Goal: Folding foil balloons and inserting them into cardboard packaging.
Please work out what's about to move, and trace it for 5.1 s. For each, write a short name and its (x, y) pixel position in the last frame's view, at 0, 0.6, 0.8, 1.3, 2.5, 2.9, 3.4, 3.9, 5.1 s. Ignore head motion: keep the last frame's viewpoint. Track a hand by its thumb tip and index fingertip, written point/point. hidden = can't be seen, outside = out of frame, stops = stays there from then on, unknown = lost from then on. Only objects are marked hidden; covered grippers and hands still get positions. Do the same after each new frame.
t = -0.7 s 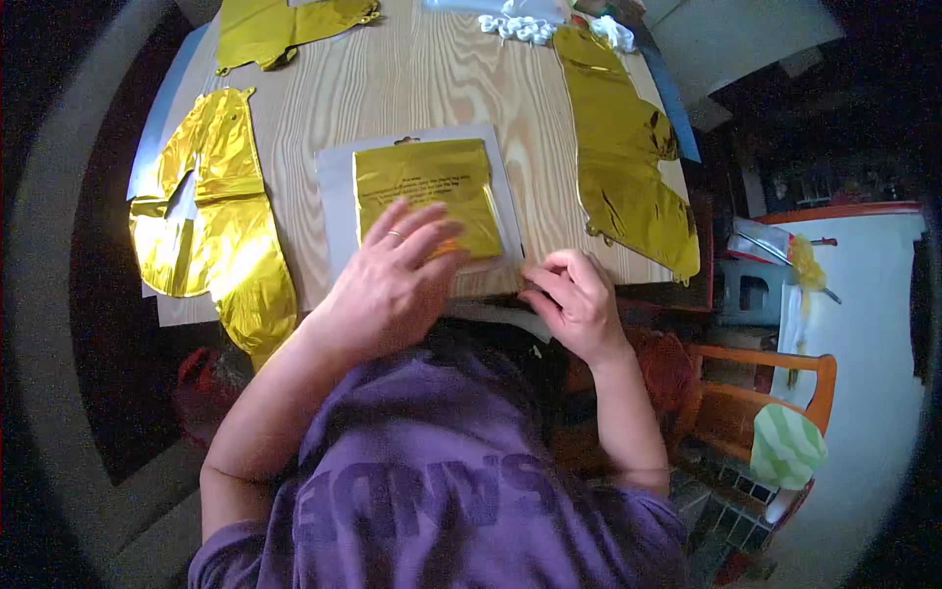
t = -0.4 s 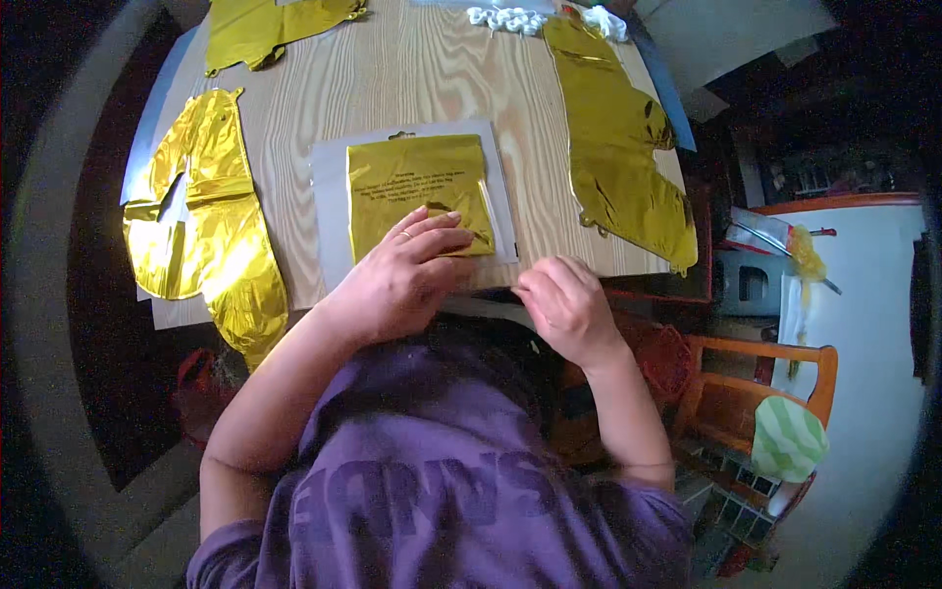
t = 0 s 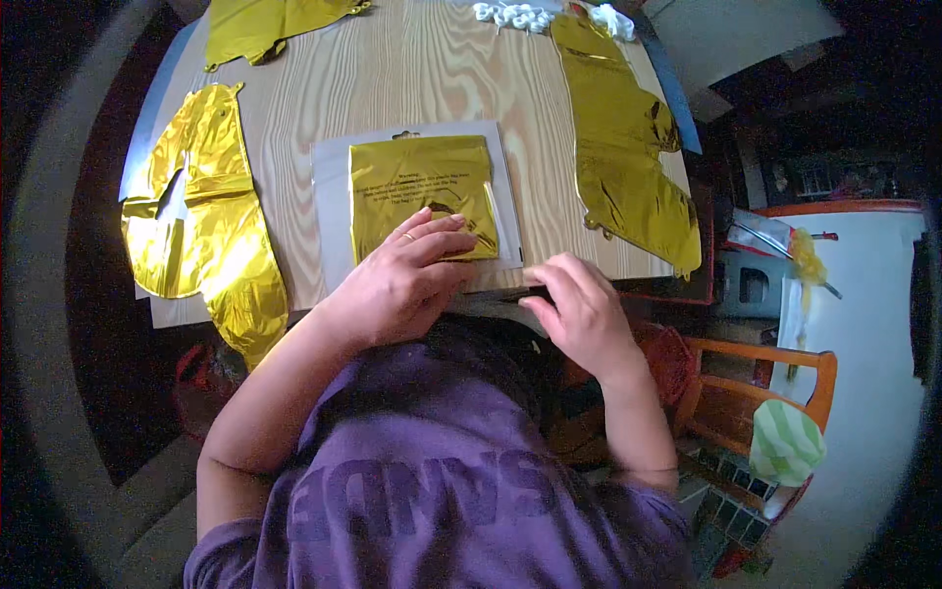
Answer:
clear packet with folded gold balloon and card: (419, 199) (414, 197) (418, 196) (422, 196) (425, 209) (425, 209) (443, 230) (435, 210) (478, 254)
left hand: (443, 290)/(467, 274) (442, 291)/(471, 267) (442, 285)/(469, 267) (451, 299)/(476, 263) (269, 350)/(257, 333) (165, 360)/(151, 352) (362, 313)/(346, 314) (460, 354)/(504, 305) (409, 259)/(379, 160)
right hand: (527, 300)/(539, 289) (525, 300)/(531, 289) (525, 293)/(528, 286) (499, 377)/(513, 367) (496, 293)/(509, 284) (524, 313)/(515, 244) (518, 297)/(529, 289) (510, 269)/(525, 236) (543, 232)/(527, 207)

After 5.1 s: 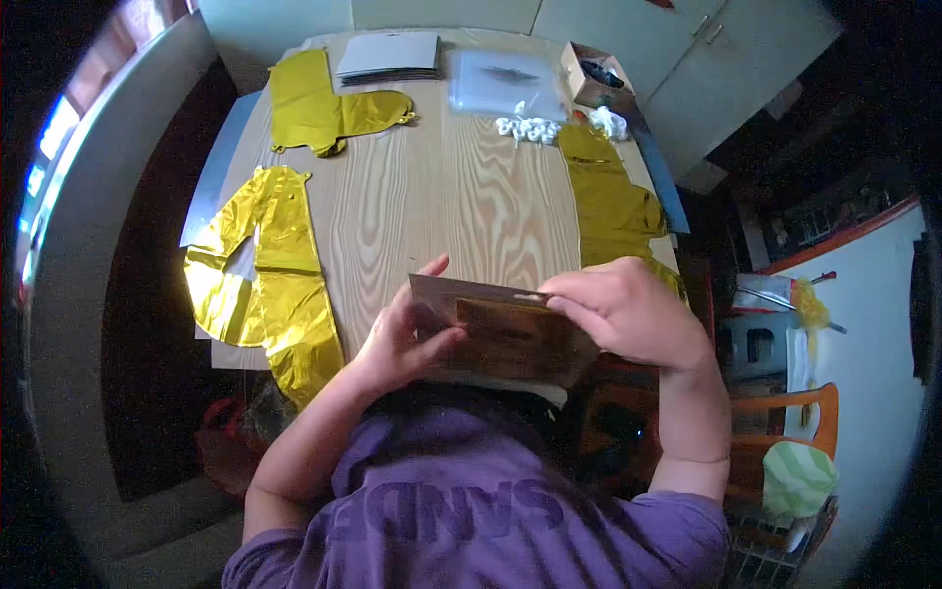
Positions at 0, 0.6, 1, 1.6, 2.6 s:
clear packet with folded gold balloon and card: (508, 330) (722, 339) (673, 307) hidden hidden
left hand: (455, 333)/(433, 255) (485, 415)/(508, 397) (467, 415)/(481, 401) (346, 410)/(337, 362) (332, 400)/(323, 363)
right hand: (556, 308)/(544, 291) (759, 367)/(758, 362) (701, 331)/(691, 325) (684, 303)/(682, 312) (349, 364)/(315, 330)

